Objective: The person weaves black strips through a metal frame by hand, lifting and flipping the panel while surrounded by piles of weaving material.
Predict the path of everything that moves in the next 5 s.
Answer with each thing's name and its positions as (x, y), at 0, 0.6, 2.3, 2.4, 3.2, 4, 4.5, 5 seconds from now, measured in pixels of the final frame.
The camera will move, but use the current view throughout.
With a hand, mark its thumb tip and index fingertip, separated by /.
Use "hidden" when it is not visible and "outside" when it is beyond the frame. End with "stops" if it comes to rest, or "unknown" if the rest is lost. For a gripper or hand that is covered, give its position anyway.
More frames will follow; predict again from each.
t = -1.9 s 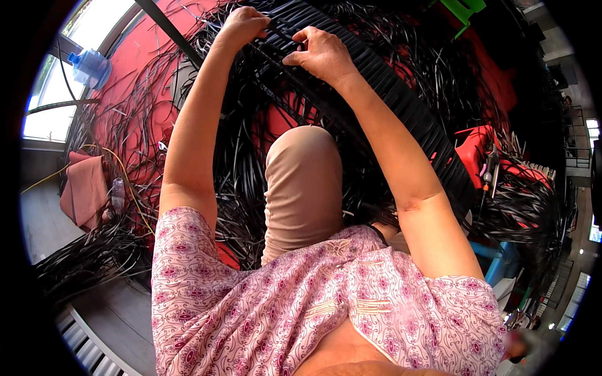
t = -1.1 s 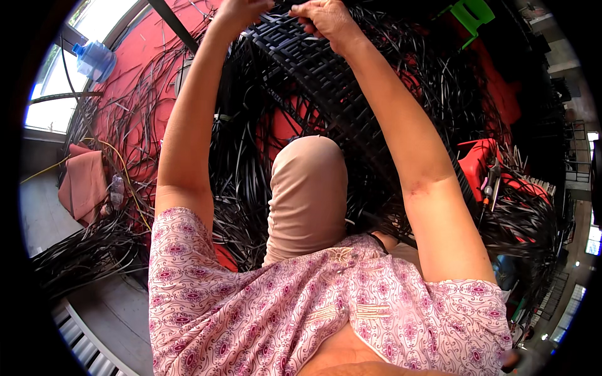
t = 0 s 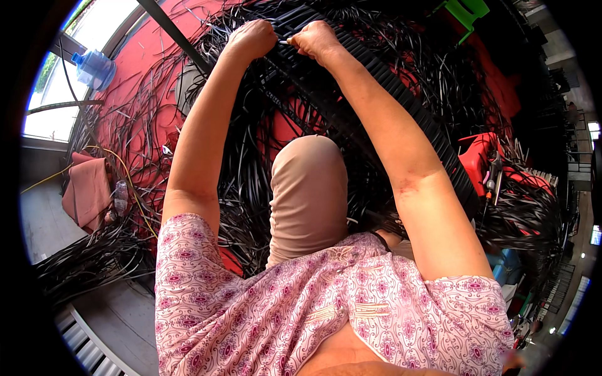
black weaving strip: (282, 40) (267, 25) (269, 31) (269, 31) (275, 26) (277, 30) (267, 34) (262, 31)
left hand: (273, 36)/(264, 39) (255, 18)/(253, 20) (258, 31)/(257, 28) (258, 32)/(257, 28) (263, 31)/(265, 26) (262, 31)/(267, 24) (256, 30)/(256, 22) (256, 26)/(249, 27)
right hand: (289, 41)/(296, 46) (281, 35)/(281, 22) (271, 35)/(275, 34) (271, 36)/(275, 35) (275, 30)/(281, 27) (275, 33)/(281, 31) (274, 37)/(278, 35) (269, 37)/(274, 33)

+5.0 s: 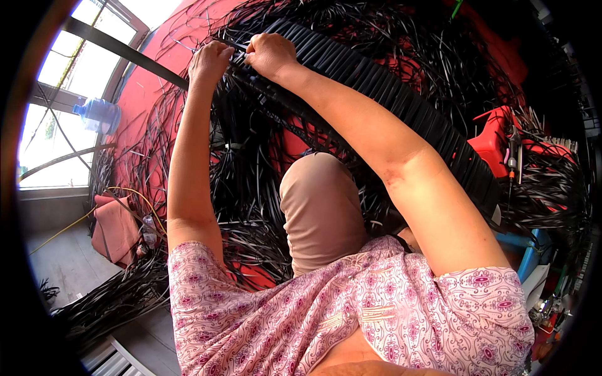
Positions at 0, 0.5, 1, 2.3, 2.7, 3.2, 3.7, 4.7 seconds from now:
black woven wicker panel on metal frame: (381, 102) (381, 102) (366, 104) (399, 92) (397, 91) (387, 95) (397, 105) (383, 95)
black weaving strip: (238, 54) (227, 46) (207, 40) (272, 4) (268, 5) hidden hidden hidden
left hand: (231, 51)/(225, 52) (216, 38)/(215, 47) (192, 32)/(191, 44) (250, 8)/(258, 4) (247, 13)/(255, 15) (249, 28)/(250, 32) (264, 94)/(266, 92) (267, 113)/(266, 114)
right hand: (246, 58)/(250, 53) (274, 128)/(263, 79) (357, 141)/(346, 107) (456, 145)/(449, 106) (456, 144)/(447, 104) (456, 147)/(446, 105) (469, 154)/(461, 116) (453, 164)/(437, 129)

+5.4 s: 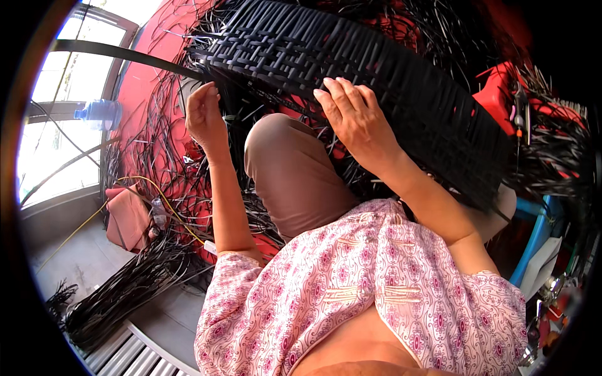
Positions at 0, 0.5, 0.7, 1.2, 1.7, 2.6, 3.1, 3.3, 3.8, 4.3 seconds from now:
black woven wicker panel on metal frame: (367, 85) (396, 97) (411, 108) (420, 116) (457, 142) (449, 136) (431, 122) (430, 124) (419, 114) (399, 106)
left hand: (213, 90)/(212, 87) (376, 114)/(382, 61) (374, 140)/(398, 79) (372, 133)/(385, 85) (446, 201)/(490, 152) (458, 197)/(483, 169) (409, 163)/(433, 110) (411, 161)/(434, 119) (410, 165)/(435, 121) (360, 128)/(381, 78)
right hand: (338, 112)/(325, 90) (411, 153)/(446, 110) (433, 170)/(463, 130) (433, 172)/(458, 145) (485, 205)/(514, 177) (491, 195)/(485, 195) (476, 198)/(499, 170) (439, 173)/(467, 144) (438, 178)/(464, 150) (378, 135)/(403, 106)

